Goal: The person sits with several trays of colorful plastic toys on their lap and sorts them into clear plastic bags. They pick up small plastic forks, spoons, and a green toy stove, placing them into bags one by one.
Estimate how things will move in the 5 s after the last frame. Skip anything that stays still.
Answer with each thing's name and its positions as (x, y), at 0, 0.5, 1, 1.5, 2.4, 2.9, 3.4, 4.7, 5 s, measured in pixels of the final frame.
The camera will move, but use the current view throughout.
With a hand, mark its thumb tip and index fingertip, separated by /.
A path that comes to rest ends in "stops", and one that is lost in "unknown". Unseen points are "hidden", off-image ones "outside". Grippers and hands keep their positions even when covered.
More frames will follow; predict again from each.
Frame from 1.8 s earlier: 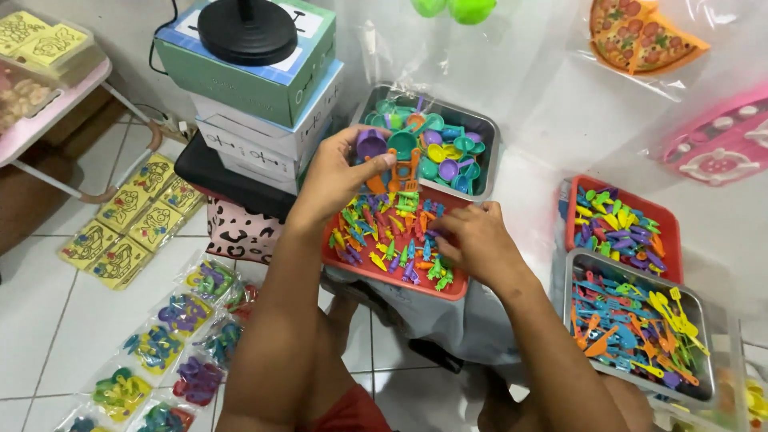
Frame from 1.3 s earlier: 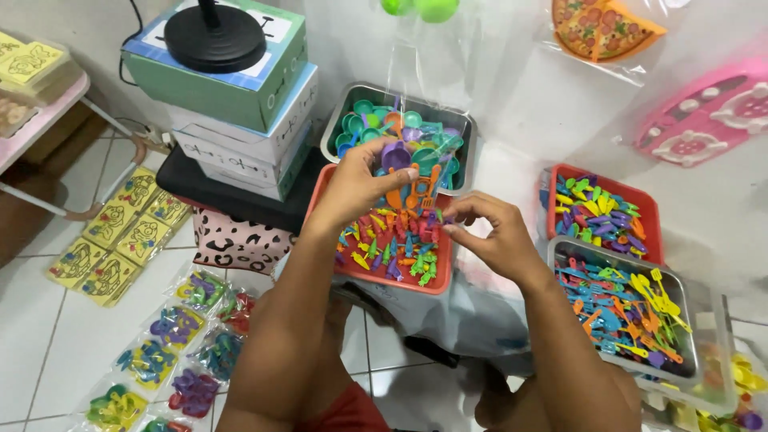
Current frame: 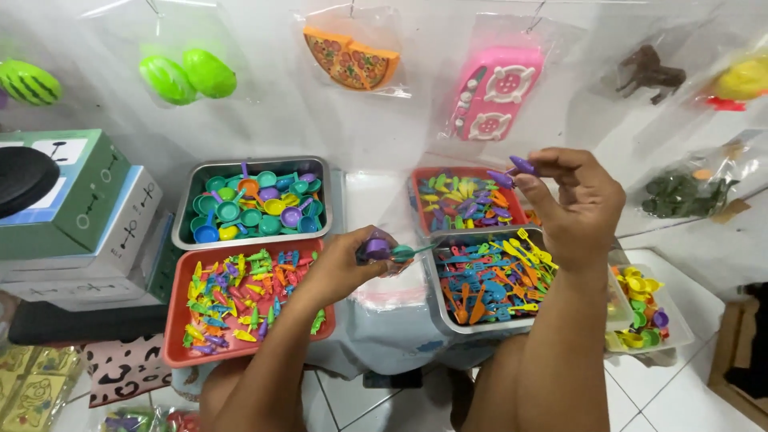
clear plastic bag of toy utensils: (396, 244) (407, 249) (403, 251) (411, 239) (394, 247) (390, 249) (386, 254) stops
pair of small purple toy vegetables: (511, 172) (497, 183) (473, 197) (450, 191) (426, 205) (415, 214) (412, 220) (402, 220) (402, 218)
left hand: (390, 271)/(394, 248) (397, 276)/(400, 254) (391, 277)/(394, 260) (398, 273)/(401, 234) (408, 243)/(407, 232) (400, 237)/(403, 229) (397, 230)/(401, 219) (398, 233)/(394, 218) (399, 231)/(393, 221)
right hand: (521, 176)/(536, 162) (505, 185)/(514, 174) (471, 198)/(474, 190) (460, 196)/(463, 185) (430, 206)/(432, 193) (421, 213)/(418, 204) (416, 218)/(414, 202) (408, 219)/(408, 210) (409, 205)/(425, 157)

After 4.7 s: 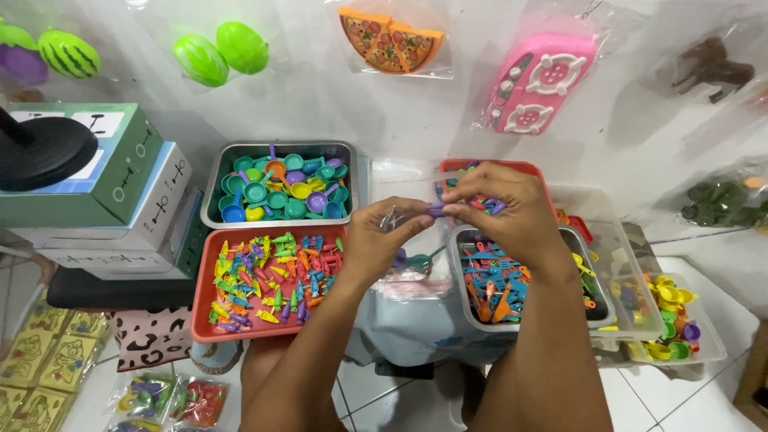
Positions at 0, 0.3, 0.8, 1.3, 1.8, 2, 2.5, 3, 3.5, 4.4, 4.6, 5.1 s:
clear plastic bag of toy utensils: (414, 245) (414, 245) (419, 238) (423, 237) (421, 240) (422, 240) (424, 227) (425, 225) (424, 221) (425, 225) (424, 222) (414, 214)
pair of small purple toy vegetables: (437, 210) (435, 208) (445, 197) (446, 203) (437, 213) (436, 213) (442, 201) (421, 207) (422, 199) (424, 212) (428, 214) hidden
left hand: (431, 223)/(426, 208) (431, 221)/(426, 211) (431, 232)/(432, 220) (430, 230)/(432, 218) (425, 240)/(431, 229) (426, 238)/(429, 227) (426, 242)/(426, 217) (422, 241)/(421, 217) (431, 222)/(422, 209) (419, 211)/(414, 204) (424, 216)/(417, 202) (416, 211)/(413, 193)
right hand: (444, 209)/(445, 200) (446, 195)/(466, 145) (452, 192)/(453, 184) (450, 189)/(451, 186) (447, 188)/(445, 185) (443, 201)/(440, 184) (452, 189)/(445, 184) (434, 216)/(434, 202) (437, 187)/(432, 177) (443, 200)/(442, 200) (445, 202)/(445, 193) (433, 205)/(433, 184)

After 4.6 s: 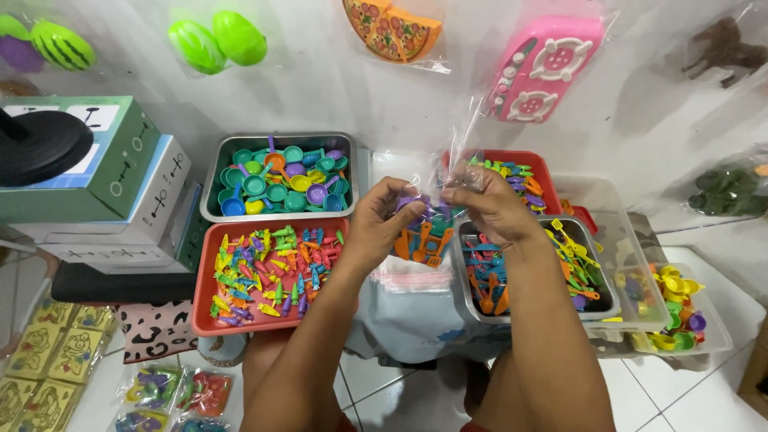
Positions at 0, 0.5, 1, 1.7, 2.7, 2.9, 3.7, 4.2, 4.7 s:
clear plastic bag of toy utensils: (426, 214) (415, 205) (406, 204) (363, 187) (383, 200) (388, 201) (376, 197) (388, 202) (389, 203)
left hand: (426, 207)/(418, 193) (418, 202)/(415, 183) (407, 205)/(407, 178) (344, 178)/(357, 165) (371, 191)/(386, 180) (377, 193)/(388, 182) (358, 189)/(372, 178) (370, 194)/(383, 183) (375, 194)/(386, 182)
right hand: (447, 193)/(448, 183) (435, 196)/(435, 175) (480, 163)/(474, 140) (523, 166)/(525, 162) (496, 186)/(497, 173) (498, 182)/(507, 170) (524, 158)/(529, 155) (523, 196)/(528, 194) (548, 188)/(544, 182)

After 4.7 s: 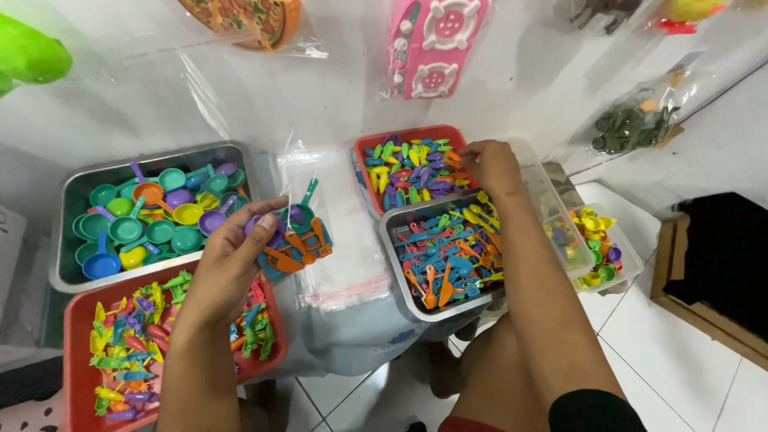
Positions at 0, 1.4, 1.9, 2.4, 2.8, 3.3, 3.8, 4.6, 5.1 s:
clear plastic bag of toy utensils: (288, 226) (314, 242) (301, 257) (293, 266) (295, 268) (300, 278) (302, 278) (297, 271) (297, 256)
pair of orange toy carrots: (454, 158) (330, 205) (343, 186) (323, 199) (320, 209) (339, 201) (336, 195) (300, 208) (297, 202)
left hand: (265, 220)/(279, 200) (286, 216)/(288, 202) (304, 228)/(306, 217) (302, 238)/(307, 220) (306, 241)/(307, 218) (306, 238)/(302, 207) (315, 236)/(310, 217) (289, 223)/(283, 201) (268, 213)/(273, 189)
right hand: (466, 163)/(461, 156) (334, 211)/(329, 196) (341, 196)/(348, 177) (321, 206)/(326, 189) (316, 212)/(321, 200) (346, 206)/(347, 199) (340, 205)/(342, 188) (313, 242)/(323, 106) (326, 209)/(318, 197)

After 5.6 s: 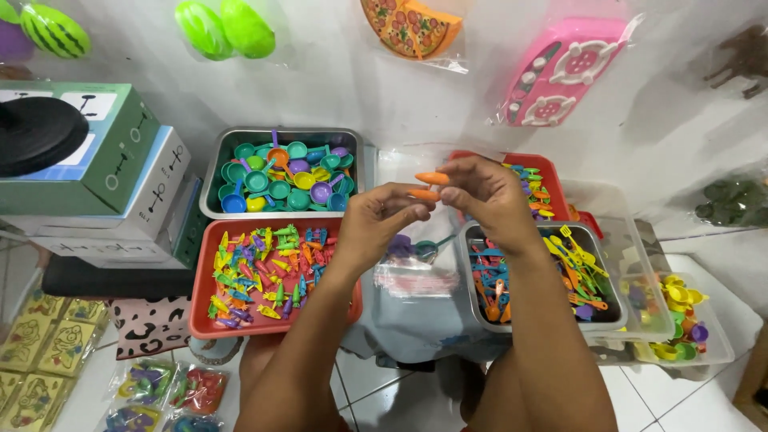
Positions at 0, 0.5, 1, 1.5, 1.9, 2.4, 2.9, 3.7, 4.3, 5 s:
clear plastic bag of toy utensils: (419, 233) (428, 241) (436, 229) (433, 225) (433, 227) (434, 221) (432, 218) (433, 212) (430, 219) (431, 222)
pair of orange toy carrots: (428, 186) (451, 181) (445, 188) (441, 195) (427, 204) (431, 194) (428, 197) (438, 187) (429, 190) (431, 189)
left hand: (429, 211)/(427, 188) (438, 233)/(442, 221) (443, 232)/(440, 209) (433, 226)/(435, 210) (435, 226)/(433, 214) (435, 224)/(433, 211) (433, 227)/(431, 208) (428, 213)/(425, 195) (420, 209)/(418, 198) (422, 212)/(421, 196)
right hand: (443, 193)/(441, 172) (475, 161)/(466, 160) (448, 191)/(449, 185) (457, 177)/(455, 167) (437, 207)/(439, 191) (449, 182)/(444, 182) (439, 194)/(439, 186) (455, 189)/(447, 181) (447, 185)/(443, 184) (436, 190)/(433, 179)

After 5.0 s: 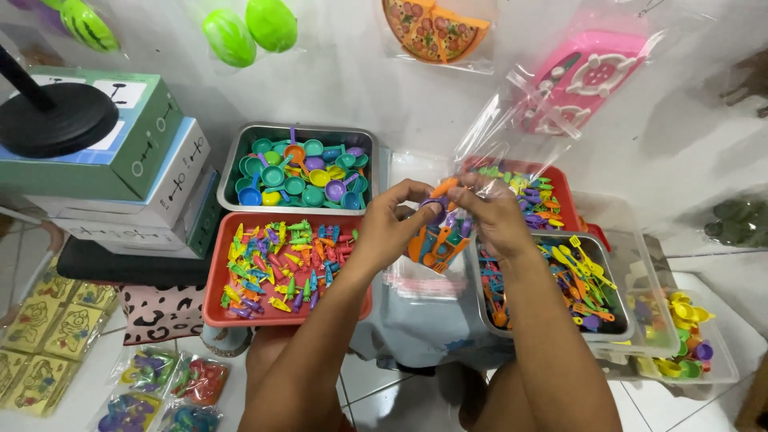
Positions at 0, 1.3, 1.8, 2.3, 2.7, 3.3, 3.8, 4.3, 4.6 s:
clear plastic bag of toy utensils: (444, 222) (446, 221) (445, 219) (440, 212) (443, 207) (436, 217) (439, 225) (451, 233) (459, 227)
pair of orange toy carrots: (446, 190) (450, 196) (439, 200) (436, 209) (435, 220) (430, 224) (433, 221) (441, 223) (448, 217)
left hand: (436, 211)/(436, 196) (444, 213)/(434, 191) (446, 214)/(438, 189) (435, 202)/(440, 187) (429, 194)/(434, 185) (417, 202)/(398, 169) (423, 216)/(427, 204) (435, 198)/(437, 181) (459, 241)/(450, 184)
right hand: (451, 191)/(448, 180) (463, 185)/(469, 183) (451, 193)/(458, 189) (461, 193)/(460, 183) (473, 194)/(471, 187) (466, 205)/(479, 178) (469, 220)/(468, 202) (487, 208)/(499, 196) (499, 196)/(510, 183)

